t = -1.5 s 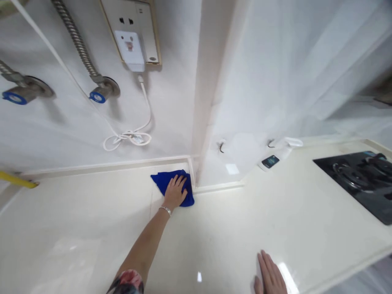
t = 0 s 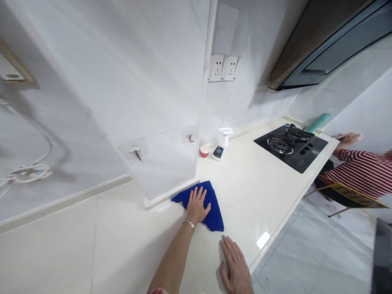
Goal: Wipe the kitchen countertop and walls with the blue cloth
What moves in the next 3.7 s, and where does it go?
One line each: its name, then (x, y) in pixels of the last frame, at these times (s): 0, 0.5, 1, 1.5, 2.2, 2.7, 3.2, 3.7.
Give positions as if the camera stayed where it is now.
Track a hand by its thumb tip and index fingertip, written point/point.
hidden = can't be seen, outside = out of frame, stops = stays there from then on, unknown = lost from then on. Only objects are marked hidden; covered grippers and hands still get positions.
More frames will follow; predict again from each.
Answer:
blue cloth: (201, 204) (197, 203) (158, 228) (156, 227) (174, 200) (183, 194) (190, 189) (183, 202)
left hand: (209, 204)/(206, 190) (202, 202)/(199, 190) (166, 226)/(165, 214) (159, 226)/(153, 222) (178, 197)/(178, 190) (187, 192)/(191, 186) (195, 188)/(200, 179) (189, 204)/(193, 197)

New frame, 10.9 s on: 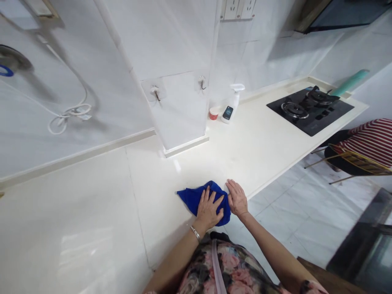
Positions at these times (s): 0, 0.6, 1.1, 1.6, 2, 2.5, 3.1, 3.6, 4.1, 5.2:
blue cloth: (206, 203) (173, 241) (101, 283) (135, 259) (179, 213) (224, 178) (224, 184) (254, 165) (286, 148) (222, 189)
left hand: (222, 210)/(225, 196) (193, 254)/(194, 235) (121, 267)/(116, 254) (151, 249)/(144, 234) (192, 210)/(189, 196) (236, 182)/(235, 170) (181, 178)/(170, 171) (185, 175)/(171, 170) (181, 177)/(169, 173) (181, 178)/(170, 173)
right hand: (231, 194)/(226, 183) (232, 196)/(228, 186) (232, 196)/(227, 186) (231, 195)/(226, 184) (228, 195)/(225, 185) (240, 187)/(235, 178) (217, 188)/(216, 174) (248, 168)/(249, 157) (279, 145)/(284, 142) (219, 198)/(213, 182)

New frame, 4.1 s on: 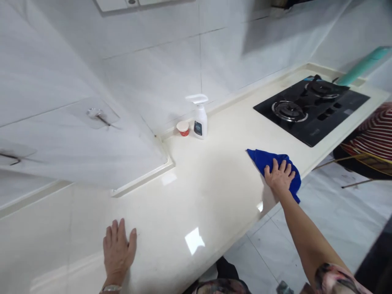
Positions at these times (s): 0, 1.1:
blue cloth: (277, 171) (183, 250)
right hand: (267, 166)/(275, 160) (177, 264)/(172, 239)

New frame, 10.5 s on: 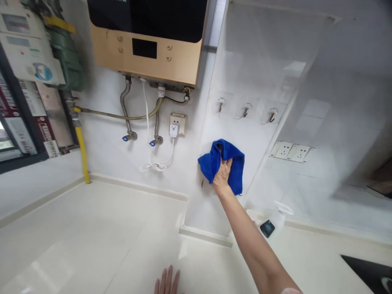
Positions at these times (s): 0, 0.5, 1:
blue cloth: (222, 166) (214, 214) (222, 229)
right hand: (210, 160)/(214, 147) (206, 213)/(204, 206) (217, 230)/(213, 229)

